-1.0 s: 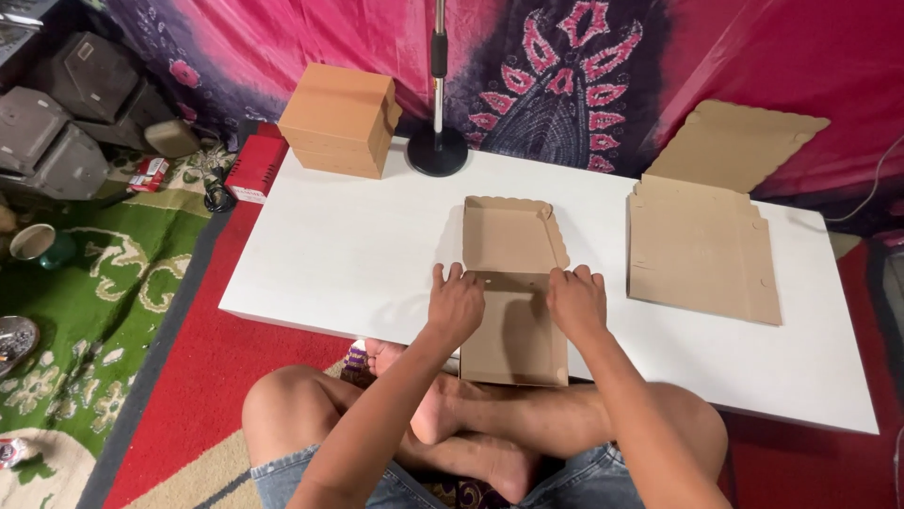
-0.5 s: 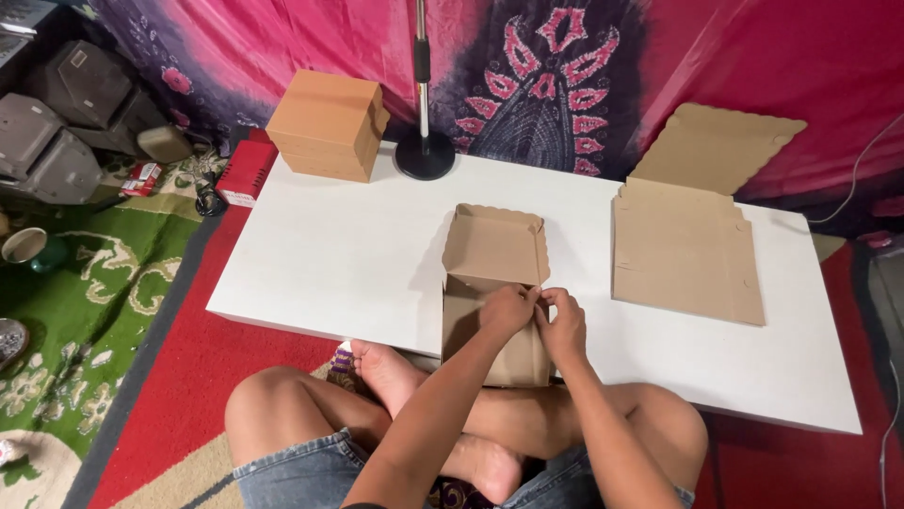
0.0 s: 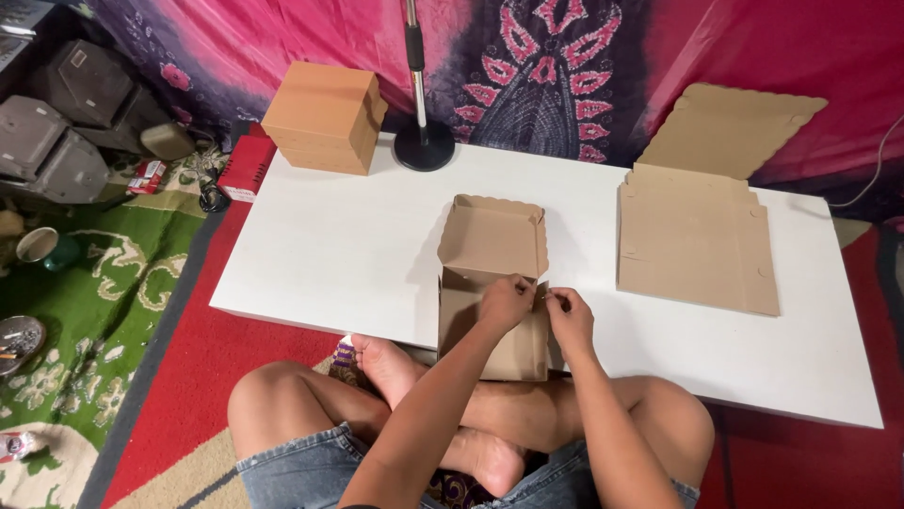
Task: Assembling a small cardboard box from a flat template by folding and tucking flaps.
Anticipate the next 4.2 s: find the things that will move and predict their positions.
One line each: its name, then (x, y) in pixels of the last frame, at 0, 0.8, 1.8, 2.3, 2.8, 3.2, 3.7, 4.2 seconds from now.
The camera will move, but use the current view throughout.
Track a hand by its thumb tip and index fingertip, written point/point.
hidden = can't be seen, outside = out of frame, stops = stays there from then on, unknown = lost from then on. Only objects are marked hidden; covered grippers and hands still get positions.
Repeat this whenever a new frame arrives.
small brown cardboard box with scalloped lid: (493, 284) (493, 286) (490, 285) (492, 277) (514, 277) stops
left hand: (528, 291)/(531, 293) (528, 294)/(531, 295) (512, 308)/(517, 311) (439, 287)/(428, 280) (454, 291)/(455, 290) (461, 285)/(463, 292) stops
right hand: (551, 294)/(551, 292) (546, 292)/(543, 297) (535, 296)/(540, 310) (501, 280)/(502, 281) (463, 280)/(471, 282) (469, 288)/(469, 292) (469, 291)/(470, 289) (474, 293)/(476, 294)

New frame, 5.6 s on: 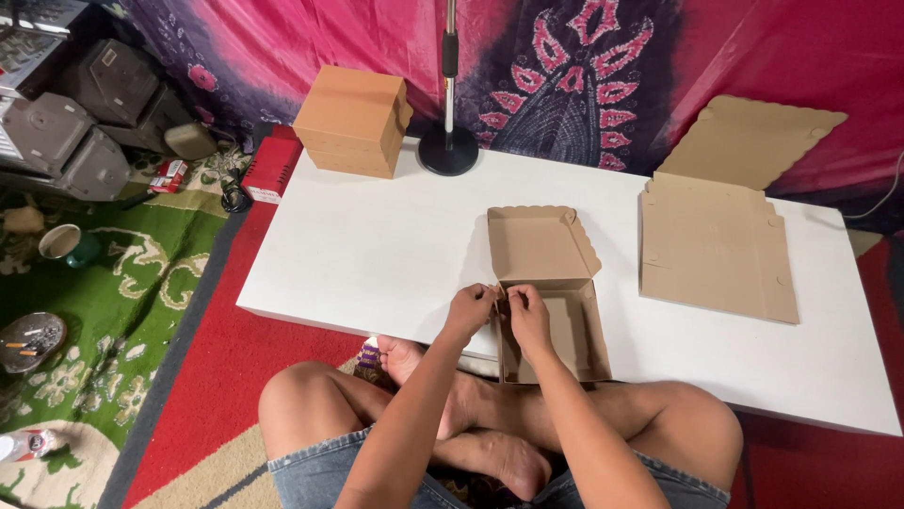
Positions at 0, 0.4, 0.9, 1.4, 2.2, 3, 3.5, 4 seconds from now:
small brown cardboard box with scalloped lid: (545, 290) (543, 290) (538, 291) (532, 282) (539, 265) (533, 292) (525, 305) (523, 304)
left hand: (493, 292)/(498, 301) (500, 286)/(495, 299) (491, 301)/(485, 303) (467, 220)/(462, 240) (496, 198)/(494, 193) (482, 261)/(502, 232) (452, 318)/(445, 288) (474, 322)/(466, 326)
right hand: (514, 293)/(509, 292) (501, 293)/(497, 295) (523, 304)/(521, 299) (593, 248)/(592, 257) (619, 210)/(600, 207) (613, 279)/(616, 256) (590, 364)/(598, 316) (579, 347)/(580, 323)

